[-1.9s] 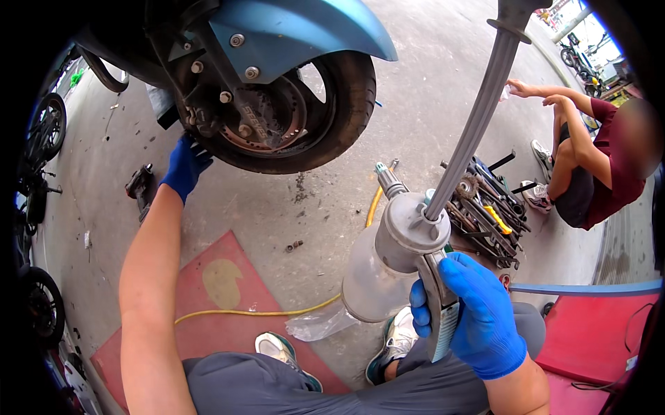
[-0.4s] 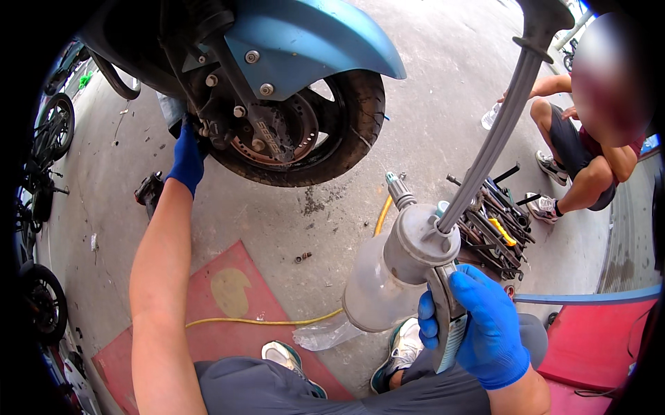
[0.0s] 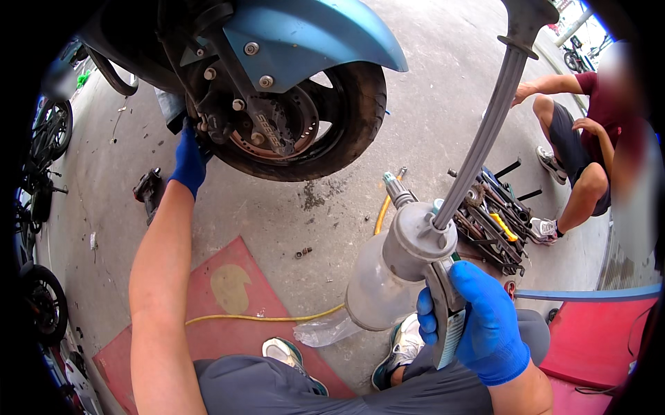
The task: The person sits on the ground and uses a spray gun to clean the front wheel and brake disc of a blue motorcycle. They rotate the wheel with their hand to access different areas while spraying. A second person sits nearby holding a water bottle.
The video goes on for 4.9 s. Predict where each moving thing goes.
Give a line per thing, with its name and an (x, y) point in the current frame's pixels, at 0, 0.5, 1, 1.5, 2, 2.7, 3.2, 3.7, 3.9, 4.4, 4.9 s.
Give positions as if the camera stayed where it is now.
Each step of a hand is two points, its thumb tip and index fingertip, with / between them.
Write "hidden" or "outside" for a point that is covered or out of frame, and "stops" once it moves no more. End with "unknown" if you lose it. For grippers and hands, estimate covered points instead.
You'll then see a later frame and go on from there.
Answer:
left hand: (186, 117)/(202, 121) (195, 128)/(212, 128) (193, 127)/(212, 127) (194, 127)/(212, 127) (194, 127)/(211, 127) (195, 126)/(213, 127) (194, 126)/(212, 128) (194, 127)/(213, 129) (195, 128)/(215, 130) (199, 135)/(221, 143) (203, 139)/(224, 149)
right hand: (458, 270)/(435, 281) (460, 272)/(439, 276) (469, 267)/(445, 274) (469, 269)/(445, 282) (467, 271)/(444, 280) (464, 263)/(435, 274) (474, 260)/(441, 266) (459, 270)/(431, 279) stops

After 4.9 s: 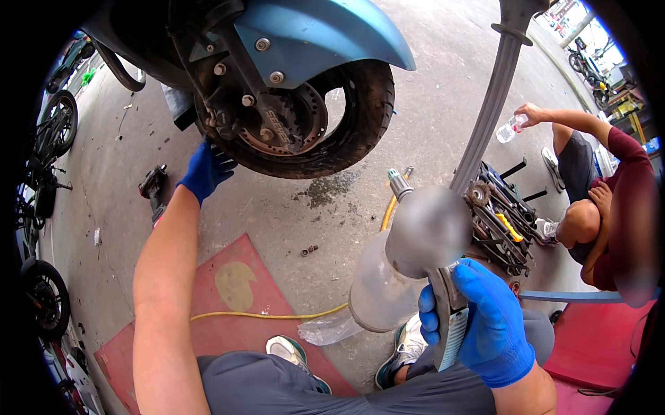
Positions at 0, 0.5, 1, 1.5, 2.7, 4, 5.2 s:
grey pump spray bottle: (416, 249) (410, 205) (407, 207) (414, 209) (411, 250) (412, 233) (416, 235)
left hand: (210, 135)/(231, 146) (209, 138)/(229, 147) (211, 140)/(229, 147) (210, 140)/(229, 147) (189, 100)/(200, 102) (200, 124)/(221, 129) (203, 132)/(215, 131)
right hand: (464, 268)/(440, 279) (474, 215)/(436, 234) (471, 219)/(433, 233) (480, 222)/(435, 238) (461, 264)/(436, 276) (466, 252)/(443, 262) (468, 254)/(443, 263)

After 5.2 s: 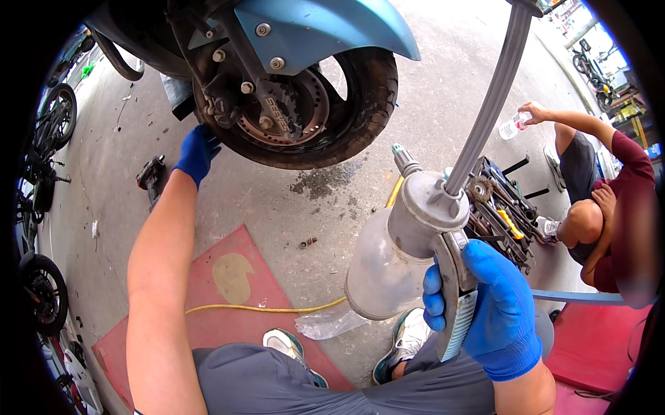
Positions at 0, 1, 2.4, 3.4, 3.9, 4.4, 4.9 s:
left hand: (203, 122)/(215, 122) (207, 124)/(220, 127) (199, 111)/(215, 115) (198, 110)/(217, 113) (198, 111)/(217, 115) (206, 121)/(220, 125) (195, 106)/(213, 108)

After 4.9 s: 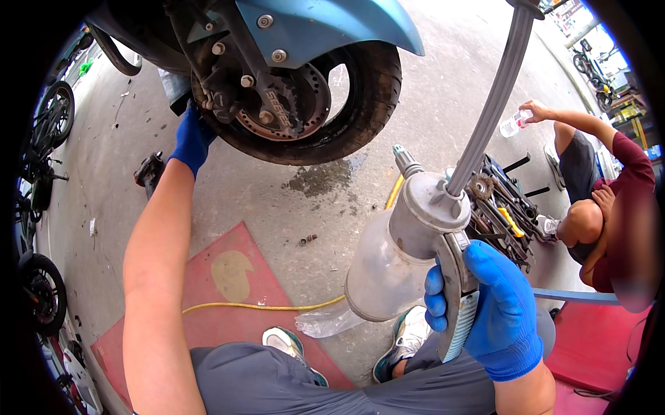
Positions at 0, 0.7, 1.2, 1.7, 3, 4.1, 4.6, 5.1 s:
left hand: (192, 101)/(210, 103) (191, 106)/(211, 111) (198, 110)/(213, 114) (203, 119)/(215, 121) (194, 98)/(211, 102) (192, 99)/(213, 105) (197, 110)/(218, 117) (193, 96)/(213, 97)

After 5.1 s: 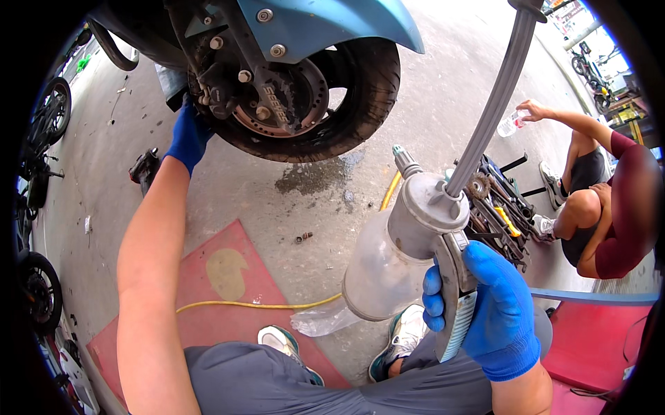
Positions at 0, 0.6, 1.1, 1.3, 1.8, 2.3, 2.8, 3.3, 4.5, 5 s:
left hand: (188, 92)/(208, 94) (193, 106)/(211, 110) (198, 115)/(211, 115) (206, 122)/(218, 123) (187, 91)/(206, 97) (191, 107)/(209, 115) (188, 100)/(207, 107) (195, 114)/(211, 122) (210, 126)/(222, 130) (210, 126)/(222, 129)

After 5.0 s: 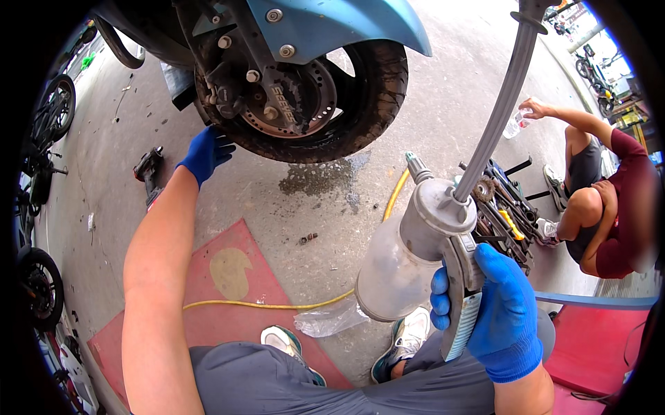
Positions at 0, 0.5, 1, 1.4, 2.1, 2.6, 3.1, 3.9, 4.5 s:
grey pump spray bottle: (429, 232) (408, 239) (387, 240) (355, 252) (334, 250) (416, 242) (560, 264) (536, 317) (536, 317)
left hand: (218, 126)/(230, 129) (219, 126)/(233, 130) (222, 125)/(235, 128) (225, 122)/(237, 128) (225, 120)/(237, 126) (218, 127)/(230, 133) (207, 150)/(215, 155) (203, 165)/(209, 168) (217, 161)/(220, 175)
right hand: (485, 250)/(455, 257) (482, 252)/(446, 260) (488, 247)/(447, 259) (483, 244)/(444, 254) (466, 255)/(433, 261) (454, 286)/(459, 270) (554, 293)/(553, 285) (520, 342)/(517, 345) (446, 100)/(442, 112)

